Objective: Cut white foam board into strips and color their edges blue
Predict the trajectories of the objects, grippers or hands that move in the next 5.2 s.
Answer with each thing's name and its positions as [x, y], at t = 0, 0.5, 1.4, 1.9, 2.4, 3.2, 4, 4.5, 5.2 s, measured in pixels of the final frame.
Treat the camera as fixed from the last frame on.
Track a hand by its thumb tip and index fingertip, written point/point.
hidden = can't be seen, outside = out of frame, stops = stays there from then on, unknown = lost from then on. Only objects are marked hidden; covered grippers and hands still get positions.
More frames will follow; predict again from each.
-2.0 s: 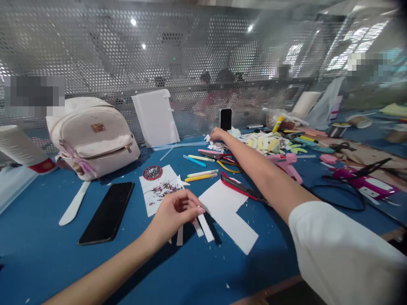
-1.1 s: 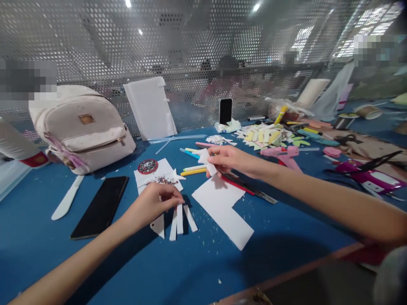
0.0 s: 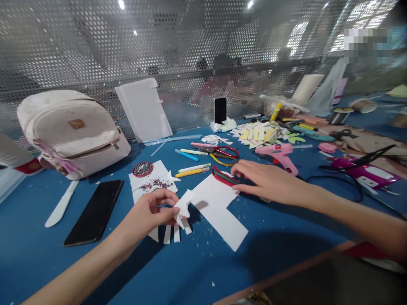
red utility knife: [226, 178] [234, 182] [257, 178] [261, 178] [244, 174] [222, 182] stops
white foam board piece: [184, 207] [190, 266] [214, 257] stops
white foam strip: [187, 226] [187, 226] [187, 226] [185, 219] [186, 210] [181, 210] [182, 212] [181, 221] [180, 219]
left hand: [185, 209]/[178, 205] [194, 267]/[187, 264] [199, 295]/[207, 257] [185, 227]/[190, 192] [183, 221]/[184, 186] [180, 219]/[168, 180] [183, 225]/[169, 190] [191, 234]/[171, 188] [187, 224]/[176, 188]
right hand: [233, 188]/[235, 180] [246, 188]/[243, 183] [237, 200]/[236, 197] [239, 198]/[239, 198] [238, 182]/[248, 198] [181, 202]/[178, 185] [183, 206]/[183, 199] [191, 209]/[173, 206] [182, 215]/[174, 209]

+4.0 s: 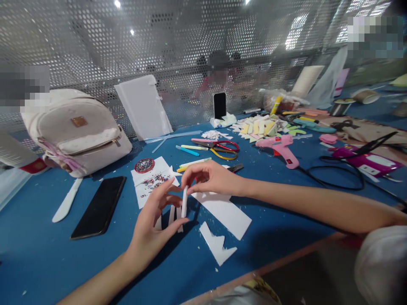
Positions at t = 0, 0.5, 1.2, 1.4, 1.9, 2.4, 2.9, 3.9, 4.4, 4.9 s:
white foam board piece: [216, 245] [216, 245] [216, 245] [216, 245] [216, 245] [216, 245] [216, 245] [216, 245] [216, 246] [213, 210]
white foam strip: [184, 202] [183, 211] [182, 210] [182, 207] [188, 209] [186, 213] [184, 217] [183, 208] stops
left hand: [185, 214]/[171, 181] [193, 223]/[172, 179] [189, 215]/[178, 179] [191, 215]/[173, 173] [178, 237]/[166, 185] [177, 229]/[164, 184] [180, 230]/[167, 183] [178, 229]/[175, 195] [197, 244]/[199, 244] [208, 256]/[211, 264]
right hand: [185, 196]/[185, 190] [193, 200]/[176, 196] [184, 205]/[176, 199] [176, 201]/[178, 191] [185, 203]/[180, 197] [189, 229]/[176, 199] [184, 234]/[173, 201] [186, 218]/[171, 195] [226, 270]/[191, 228] [218, 228]/[197, 194]

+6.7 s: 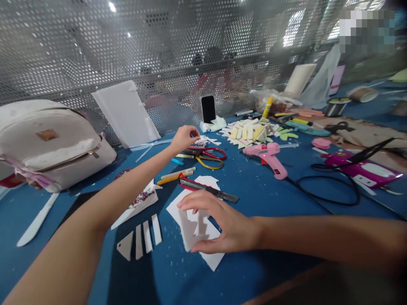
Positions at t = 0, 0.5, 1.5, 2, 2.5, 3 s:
red utility knife: [207, 189] [207, 189] [199, 185] [234, 224] [213, 270] [213, 278]
white foam board piece: [189, 228] [186, 230] [172, 260] [176, 257] [171, 258] [171, 257]
left hand: [204, 136]/[202, 132] [177, 154]/[180, 152] outside/[173, 284] outside/[179, 276] outside/[173, 273] outside/[174, 273]
right hand: [193, 252]/[182, 210] [193, 252]/[175, 210] [197, 193]/[198, 184] [193, 219]/[198, 216] [179, 271]/[173, 254] [187, 265]/[174, 257]

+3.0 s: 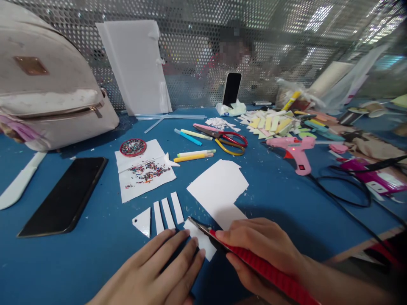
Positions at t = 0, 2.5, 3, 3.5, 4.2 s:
red utility knife: [261, 266] hidden outside outside [383, 286]
white foam board piece: [201, 240] [203, 241] [205, 240] [214, 246] [211, 245]
left hand: [199, 293]/[206, 256] [195, 283]/[208, 255] [190, 271]/[210, 254] [205, 236]/[210, 238] [211, 240]/[216, 242]

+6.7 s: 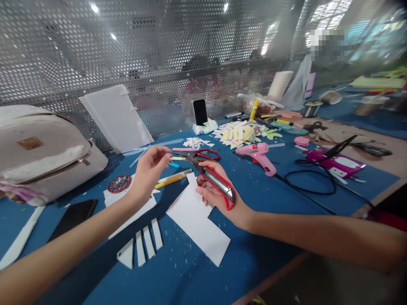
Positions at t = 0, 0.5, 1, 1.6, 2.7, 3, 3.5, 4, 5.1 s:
red utility knife: [215, 182] [204, 204] [205, 205] [240, 239] [239, 277] [237, 281] [239, 283] [240, 285] [236, 295]
white foam board piece: [193, 186] [180, 218] [179, 249] [184, 270] stops
left hand: [174, 153]/[173, 152] [173, 218]/[175, 208] [163, 256]/[159, 252] [161, 255]/[175, 247] [173, 300]/[183, 273] [171, 298]/[183, 272] [164, 303]/[183, 274] [162, 303]/[183, 275] [162, 298]/[182, 273]
right hand: [196, 190]/[201, 167] [187, 226]/[186, 189] [190, 218]/[186, 190] [206, 238]/[198, 232] [224, 277]/[198, 273] [226, 283]/[204, 278] unknown

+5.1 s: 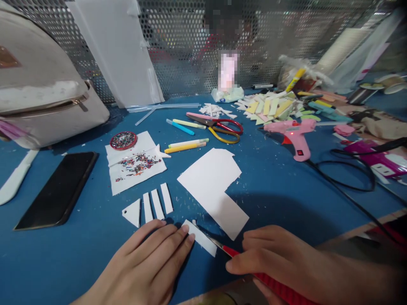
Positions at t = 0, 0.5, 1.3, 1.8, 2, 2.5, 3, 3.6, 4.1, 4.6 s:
red utility knife: [264, 277] [279, 275] [256, 180] [246, 176] [248, 178] [242, 175] [244, 174] [242, 169] [243, 178] [246, 177]
white foam board piece: [201, 239] [203, 240] [213, 191] [213, 189] [213, 191] [212, 187] [224, 188] [217, 182] [217, 183] [211, 183]
left hand: [175, 264]/[196, 241] [189, 225]/[200, 223] [201, 193]/[189, 199] [206, 198]/[206, 199] [207, 199]/[205, 201] [194, 167]/[196, 169] [220, 97]/[217, 92] [213, 114]/[205, 122] [217, 178]/[208, 179] [207, 175]/[204, 181]
right hand: [254, 280]/[235, 275] [264, 270]/[239, 271] [224, 205]/[217, 166] [212, 190]/[213, 163] [213, 192]/[214, 165] [212, 189]/[213, 161] [217, 185]/[217, 158] [219, 187]/[222, 151] [216, 192]/[219, 160] [216, 189]/[218, 159]

